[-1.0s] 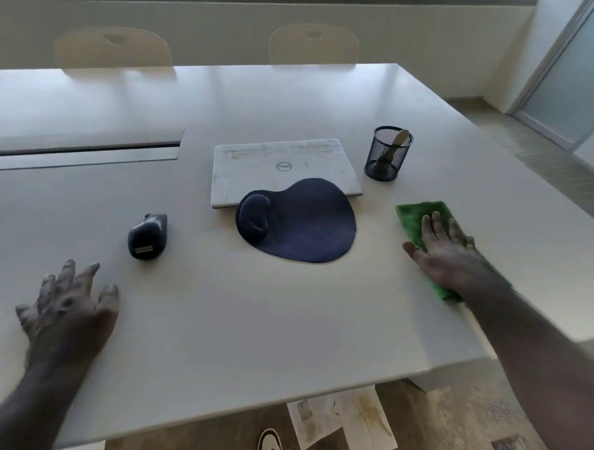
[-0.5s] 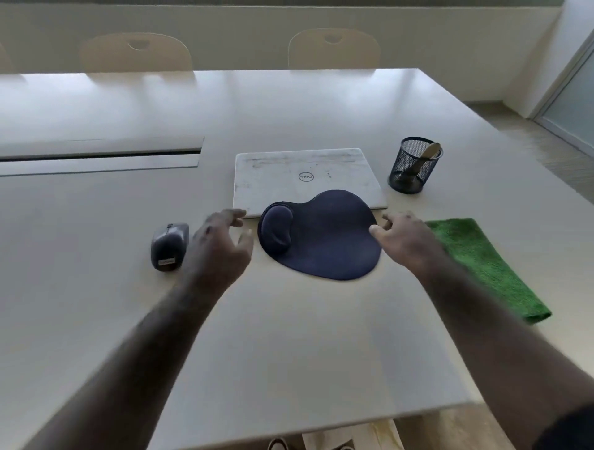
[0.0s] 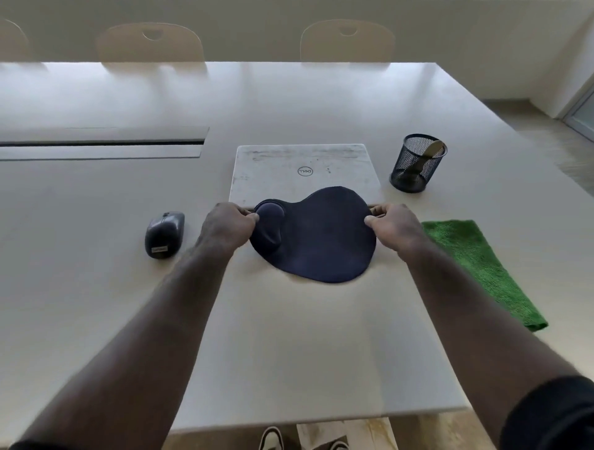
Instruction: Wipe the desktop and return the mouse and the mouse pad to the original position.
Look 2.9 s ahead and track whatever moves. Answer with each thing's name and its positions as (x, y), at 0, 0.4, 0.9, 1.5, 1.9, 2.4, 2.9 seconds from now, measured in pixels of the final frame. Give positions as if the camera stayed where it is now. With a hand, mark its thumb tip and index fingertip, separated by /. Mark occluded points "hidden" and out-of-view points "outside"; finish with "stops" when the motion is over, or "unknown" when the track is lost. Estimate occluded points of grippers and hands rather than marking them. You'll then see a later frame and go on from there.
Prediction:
dark blue mouse pad with wrist rest: (316, 235) (326, 291) (303, 288) stops
black computer mouse: (164, 235) (164, 235) (164, 235) (164, 235) (162, 234) (302, 242) (328, 277)
left hand: (257, 214)/(257, 218) (251, 264)/(251, 274) (140, 242)/(136, 223) (141, 254)/(125, 231) stops
right hand: (368, 220)/(368, 224) (379, 266)/(382, 264) (309, 247)/(313, 218) (151, 264)/(161, 192) (155, 261)/(158, 194) (296, 280)/(290, 200) (325, 317)/(318, 237)

